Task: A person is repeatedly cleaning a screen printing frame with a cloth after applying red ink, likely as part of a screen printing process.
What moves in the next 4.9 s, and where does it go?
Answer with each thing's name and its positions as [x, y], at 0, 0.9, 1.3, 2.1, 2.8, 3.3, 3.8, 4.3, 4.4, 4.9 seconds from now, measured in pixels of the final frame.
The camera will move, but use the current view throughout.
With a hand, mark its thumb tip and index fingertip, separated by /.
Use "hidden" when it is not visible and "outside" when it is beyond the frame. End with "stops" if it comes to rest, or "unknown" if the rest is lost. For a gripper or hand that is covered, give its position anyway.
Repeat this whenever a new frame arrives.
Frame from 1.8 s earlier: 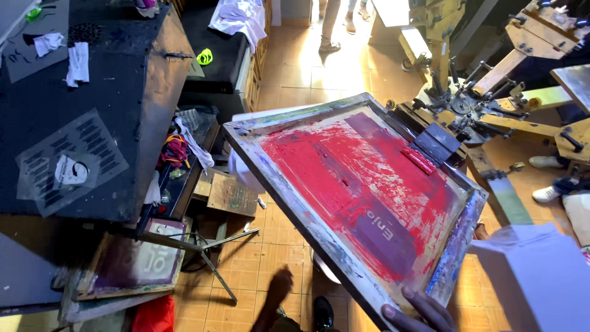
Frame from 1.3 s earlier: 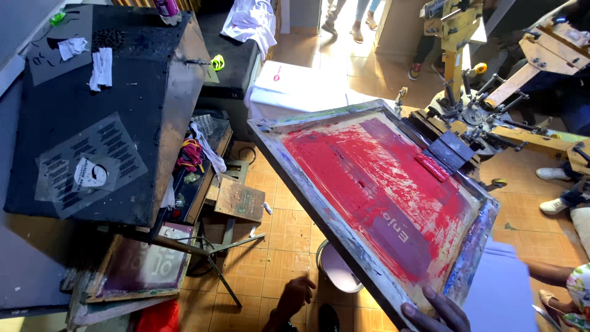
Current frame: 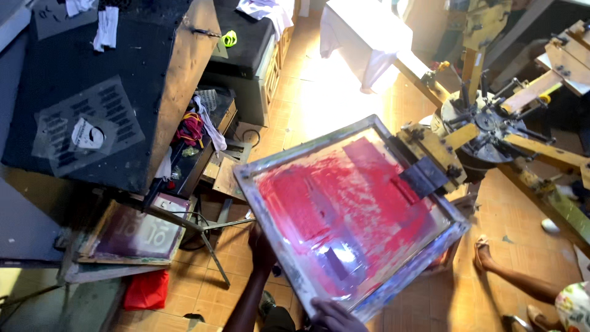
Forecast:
red-inked screen printing frame: [348, 210] [342, 231] [349, 230] [349, 228] [348, 224] [348, 226] [349, 227] [351, 227] [350, 225] [346, 224]
dark-handled squeegee: [419, 180] [404, 202] [347, 239] [297, 264] [306, 256] [281, 237] [281, 219] [302, 247] [285, 227] [297, 267]
left hand: [279, 242]/[273, 232] [285, 278]/[283, 274] [287, 278]/[284, 275] [291, 282]/[290, 279] [289, 280]/[291, 281] [290, 280]/[289, 281] [289, 279]/[292, 282] [294, 281]/[290, 277] [295, 284]/[296, 283] [299, 291]/[300, 289]
right hand: [314, 329]/[313, 323] [394, 178]/[411, 174] [342, 218]/[356, 219] [299, 257]/[295, 265] [321, 246]/[311, 250] [282, 237]/[284, 239] [284, 213]/[287, 212] [317, 239]/[305, 239] [296, 220]/[291, 220] [310, 256]/[297, 258]

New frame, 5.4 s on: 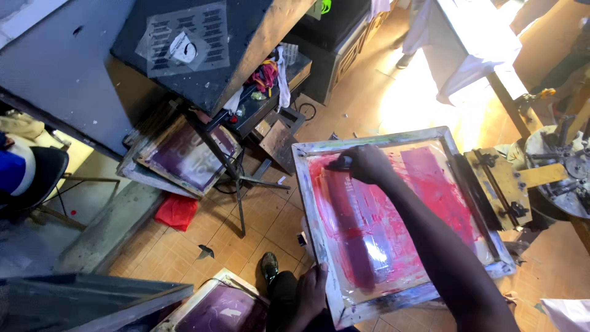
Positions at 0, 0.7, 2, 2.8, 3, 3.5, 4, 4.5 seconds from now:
red-inked screen printing frame: [395, 221] [398, 219] [434, 202] [446, 198] [444, 193] [441, 180] [438, 166] [438, 168]
dark-handled squeegee: [341, 164] [359, 203] [531, 186] stops
yellow rotary printing carousel: [564, 171] [564, 171] [564, 171] [579, 165] [577, 164] [581, 168] outside outside
white T-shirt: hidden hidden [334, 224] [336, 208] [334, 204] [324, 179] [473, 43] [473, 43]
left hand: [324, 265]/[328, 272] [329, 267]/[331, 277] [352, 281]/[353, 291] [324, 247]/[325, 267] [317, 238]/[326, 262] [308, 198]/[309, 213] [308, 227]/[307, 227] [318, 228]/[317, 238]
right hand: [348, 165]/[339, 163] [355, 203]/[346, 191] outside/[377, 313] outside/[428, 325] unknown

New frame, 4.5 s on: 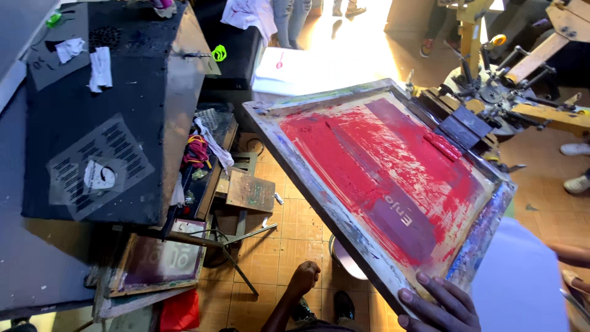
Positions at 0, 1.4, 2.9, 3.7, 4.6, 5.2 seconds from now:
red-inked screen printing frame: [380, 180] [385, 204] [368, 220] [369, 223] [366, 222] [363, 224]
dark-handled squeegee: [458, 133] [458, 133] [401, 203] [338, 214] [328, 263] [293, 248]
yellow rotary printing carousel: [490, 96] [499, 113] [481, 101] stops
white T-shirt: [516, 286] [341, 291] hidden hidden hidden hidden
left hand: [314, 261]/[318, 271] [309, 239]/[292, 231] [313, 279]/[318, 282] stops
right hand: [401, 318]/[400, 310] outside [402, 190]/[406, 184] [337, 199]/[344, 197] [359, 244]/[334, 246] [303, 237]/[294, 241]

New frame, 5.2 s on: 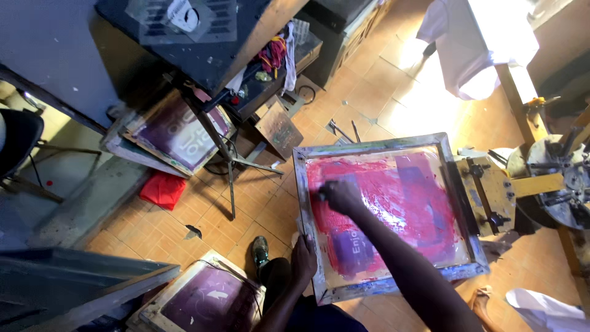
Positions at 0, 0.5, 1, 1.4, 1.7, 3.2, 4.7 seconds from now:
red-inked screen printing frame: [385, 217] [388, 215] [388, 217] [387, 216] [388, 217] [390, 221] [401, 216]
dark-handled squeegee: [323, 194] [338, 181] [344, 219] [325, 206] [337, 200] [359, 186] [410, 219]
left hand: [310, 236]/[310, 238] [310, 237]/[311, 237] [310, 236]/[310, 239] [309, 237]/[306, 235] [310, 239]/[310, 241] [314, 255]/[317, 260] [325, 256]/[328, 267]
right hand: [326, 193]/[316, 192] [351, 185]/[339, 178] [361, 216]/[348, 211] [324, 207]/[317, 206] [346, 201]/[336, 199] [374, 187]/[356, 181] [434, 241]/[408, 214]

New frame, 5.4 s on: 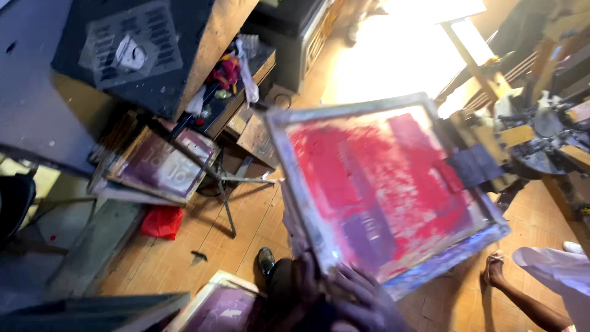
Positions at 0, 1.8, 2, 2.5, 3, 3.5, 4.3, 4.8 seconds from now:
red-inked screen printing frame: [383, 189] hidden [405, 152] [404, 151] [405, 163] [410, 167] [371, 199] [369, 201]
white T-shirt: [558, 277] [558, 277] [558, 277] [558, 277] [346, 264] [321, 213] hidden hidden
left hand: [316, 254]/[324, 267] [288, 198]/[295, 217] [292, 204]/[297, 221] [298, 209]/[303, 225] [306, 246]/[307, 245] [288, 188]/[286, 187] [282, 229]/[290, 236] [297, 236]/[299, 243]

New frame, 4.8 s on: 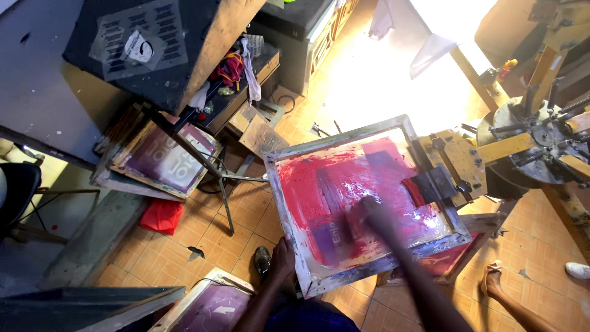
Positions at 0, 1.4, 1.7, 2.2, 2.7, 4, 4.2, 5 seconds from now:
dark-handled squeegee: [429, 187] [292, 218] [296, 175] [305, 198] [289, 215] [290, 214] [299, 212] [299, 198]
left hand: [289, 235]/[291, 242] [293, 235]/[295, 242] [293, 236]/[296, 243] [292, 236]/[294, 242] [292, 237]/[294, 243] [292, 239]/[294, 245] [293, 245]/[293, 246] [300, 252]/[307, 260]
right hand: [376, 204]/[377, 210] [320, 214]/[307, 219] [316, 174]/[308, 174] [329, 198]/[315, 198] [299, 210]/[296, 215] [306, 206]/[300, 211] [327, 209]/[311, 208] [308, 200]/[302, 192]

